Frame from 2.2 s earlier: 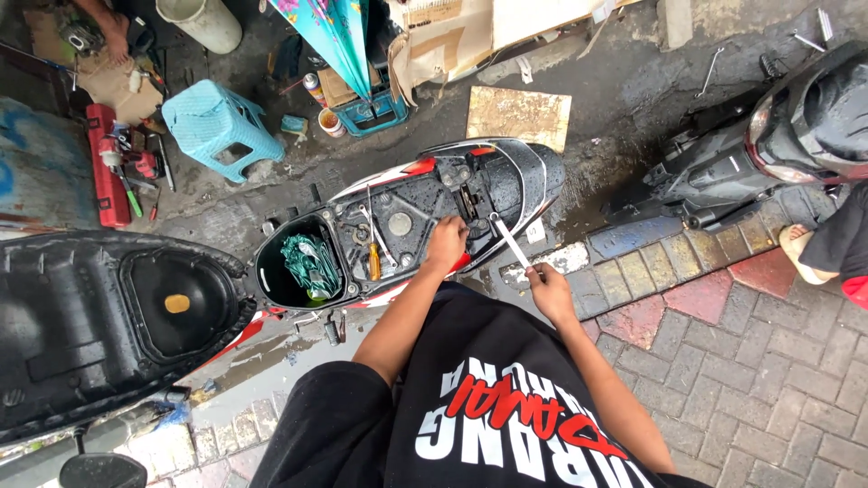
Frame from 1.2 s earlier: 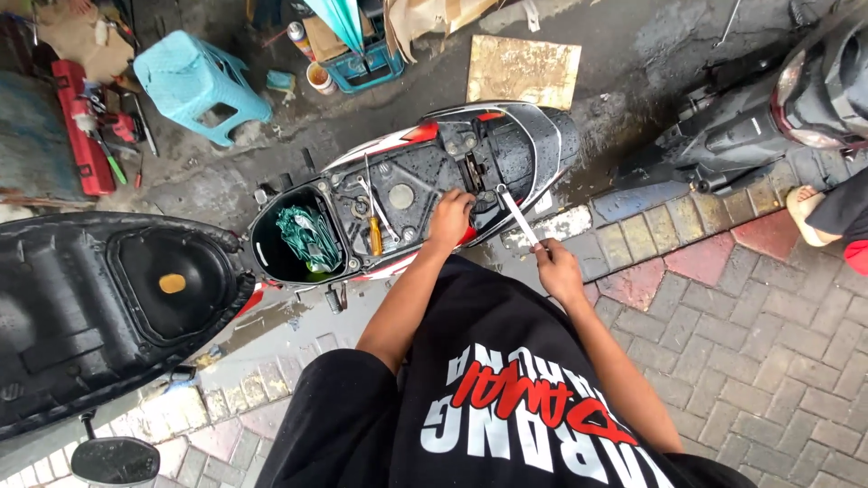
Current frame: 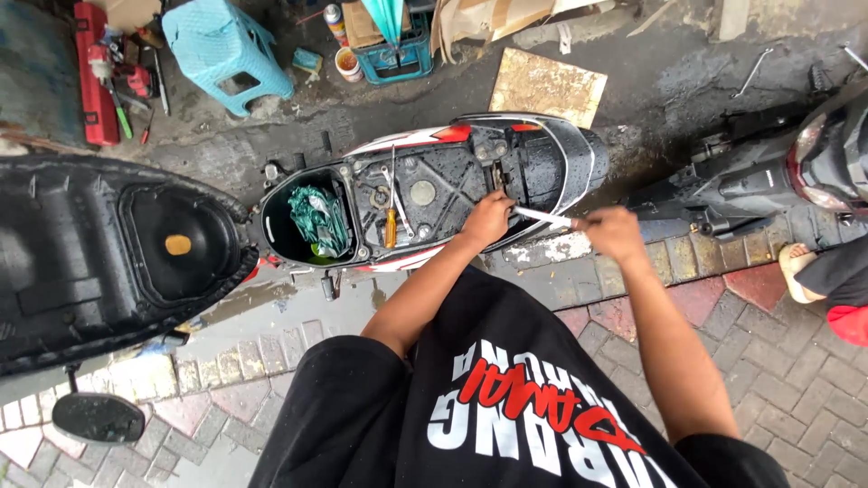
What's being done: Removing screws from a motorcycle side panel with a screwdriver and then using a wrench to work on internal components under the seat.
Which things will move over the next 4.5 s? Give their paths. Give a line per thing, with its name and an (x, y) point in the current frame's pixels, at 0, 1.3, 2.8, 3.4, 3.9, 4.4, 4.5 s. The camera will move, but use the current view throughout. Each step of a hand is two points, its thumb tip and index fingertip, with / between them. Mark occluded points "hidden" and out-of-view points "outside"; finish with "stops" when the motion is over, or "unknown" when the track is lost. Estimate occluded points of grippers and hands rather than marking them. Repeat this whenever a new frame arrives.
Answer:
long silver ring wrench: (549, 218) (510, 249) (515, 237) (554, 221) (550, 216) stops
right hand: (573, 221)/(578, 224) (513, 271)/(508, 273) (523, 253)/(512, 261) (571, 230)/(571, 233) (573, 225)/(572, 230) (572, 226)/(586, 228) (571, 224)/(585, 223)

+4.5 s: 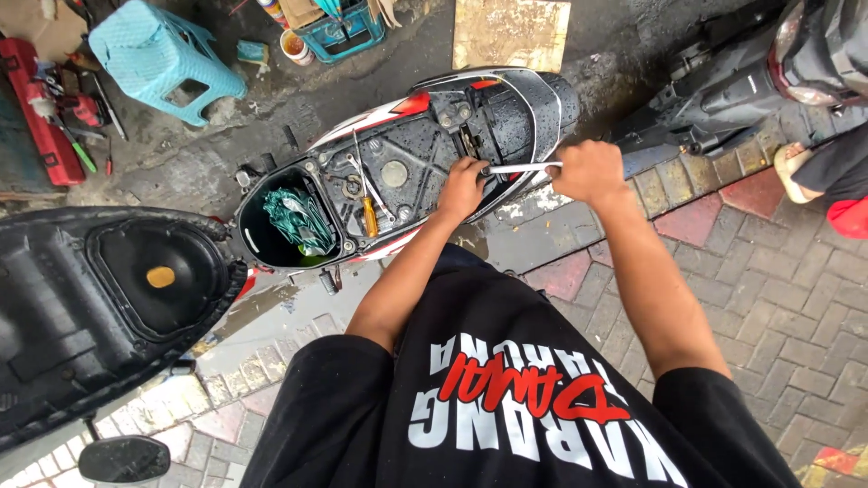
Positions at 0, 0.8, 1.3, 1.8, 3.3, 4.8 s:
long silver ring wrench: (533, 167) (531, 152) (477, 121) (437, 211) (492, 224) (483, 218)
left hand: (484, 179)/(488, 163) (489, 175)/(484, 165) (480, 175)/(470, 171) (300, 236)/(301, 228) (482, 177)/(471, 167) (461, 165)/(461, 162)
right hand: (553, 177)/(567, 172) (570, 85)/(569, 113) (434, 56)/(447, 63) (376, 245)/(385, 242) (481, 244)/(493, 219) (481, 219)/(473, 223)

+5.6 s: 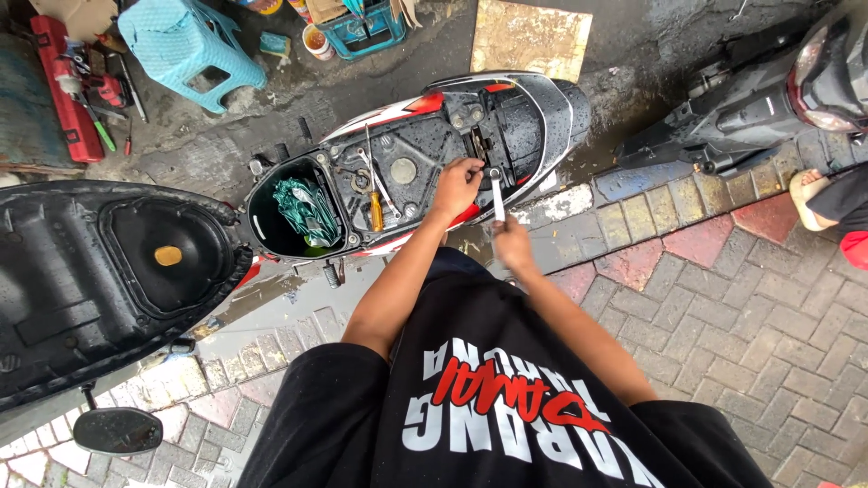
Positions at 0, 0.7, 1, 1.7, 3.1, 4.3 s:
long silver ring wrench: (499, 214) (557, 237) (563, 252) (563, 250) (560, 238) (561, 238)
right hand: (499, 217)/(493, 223) (559, 246)/(551, 252) (564, 263)/(554, 268) (563, 255)/(552, 259) (563, 247)/(553, 249) (563, 243)/(553, 243)

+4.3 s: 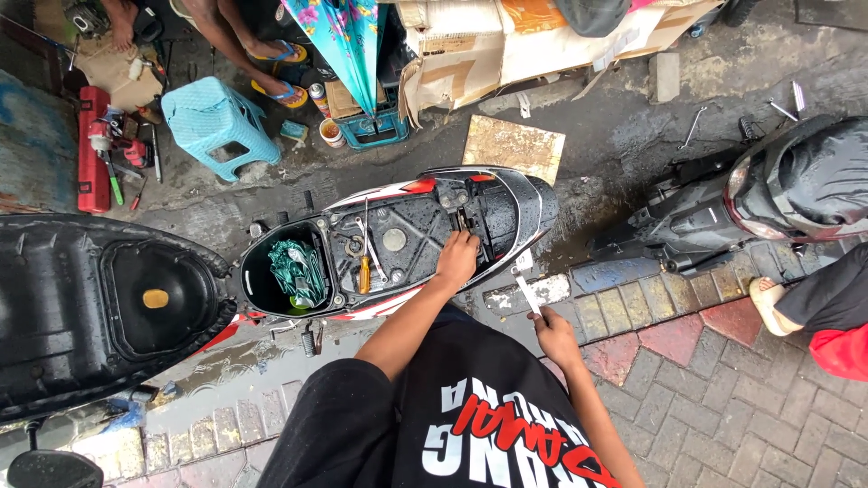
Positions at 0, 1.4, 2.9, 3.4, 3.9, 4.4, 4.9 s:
long silver ring wrench: (537, 310) (560, 336) (481, 260) (491, 238) (482, 236) (483, 244) (474, 237)
left hand: (479, 250)/(475, 243) (470, 262)/(469, 262) (434, 249)/(437, 242) (460, 255)/(461, 246) (460, 251)/(460, 246) (454, 217)/(451, 192) (444, 224)/(452, 194)
right hand: (539, 315)/(530, 316) (560, 343)/(549, 341) (482, 262)/(470, 263) (490, 238)/(480, 240) (482, 236)/(472, 238) (484, 244)/(474, 245) (475, 235)/(466, 240)

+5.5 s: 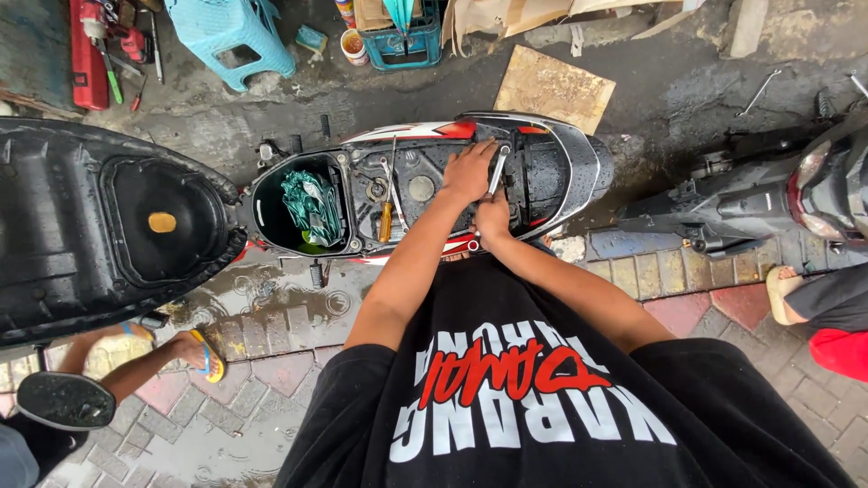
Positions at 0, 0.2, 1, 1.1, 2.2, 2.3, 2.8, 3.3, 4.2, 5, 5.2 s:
long silver ring wrench: (490, 197) (492, 198) (513, 197) (514, 195) (507, 169) (507, 167) (518, 165) (519, 165) (504, 212) (484, 199) (483, 198)
right hand: (491, 193)/(480, 195) (492, 196)/(481, 202) (511, 196)/(511, 196) (515, 196)/(514, 196) (506, 177)/(516, 158) (509, 176)/(516, 157) (518, 171)/(512, 157) (518, 169)/(511, 154) (506, 187)/(501, 184) (495, 173)/(486, 174) (493, 171)/(483, 172)

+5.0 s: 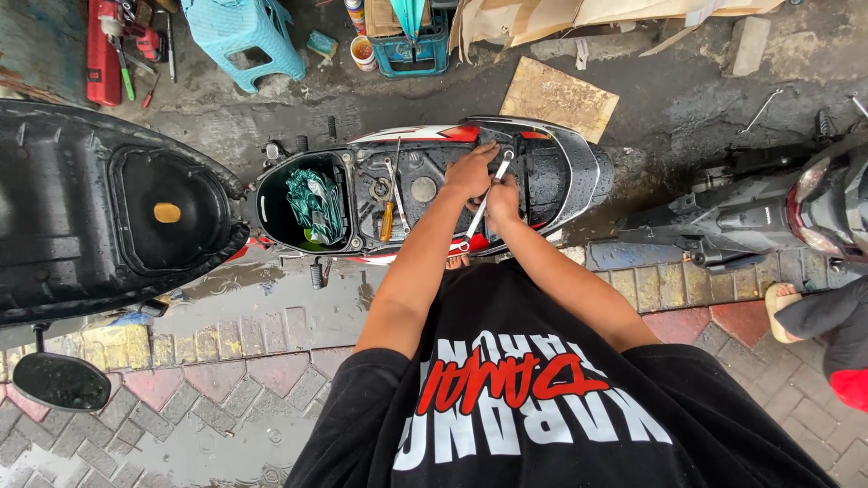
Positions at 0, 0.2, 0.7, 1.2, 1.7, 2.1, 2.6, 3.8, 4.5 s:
long silver ring wrench: (486, 201) (485, 200) (476, 188) (476, 193) (475, 184) (470, 187) (482, 192) (564, 206) (552, 199)
left hand: (489, 172)/(495, 145) (496, 172)/(500, 143) (491, 164)/(499, 145) (487, 168)/(496, 145) (485, 165)/(497, 147) (484, 174)/(496, 159) (467, 216)/(465, 201) (499, 153)/(503, 152) (499, 153)/(504, 149)
right hand: (497, 176)/(488, 176) (495, 173)/(485, 174) (492, 170)/(484, 168) (492, 169)/(483, 168) (488, 162)/(481, 160) (482, 165)/(475, 162) (492, 177)/(483, 177) (569, 208)/(558, 207) (554, 201)/(546, 200)

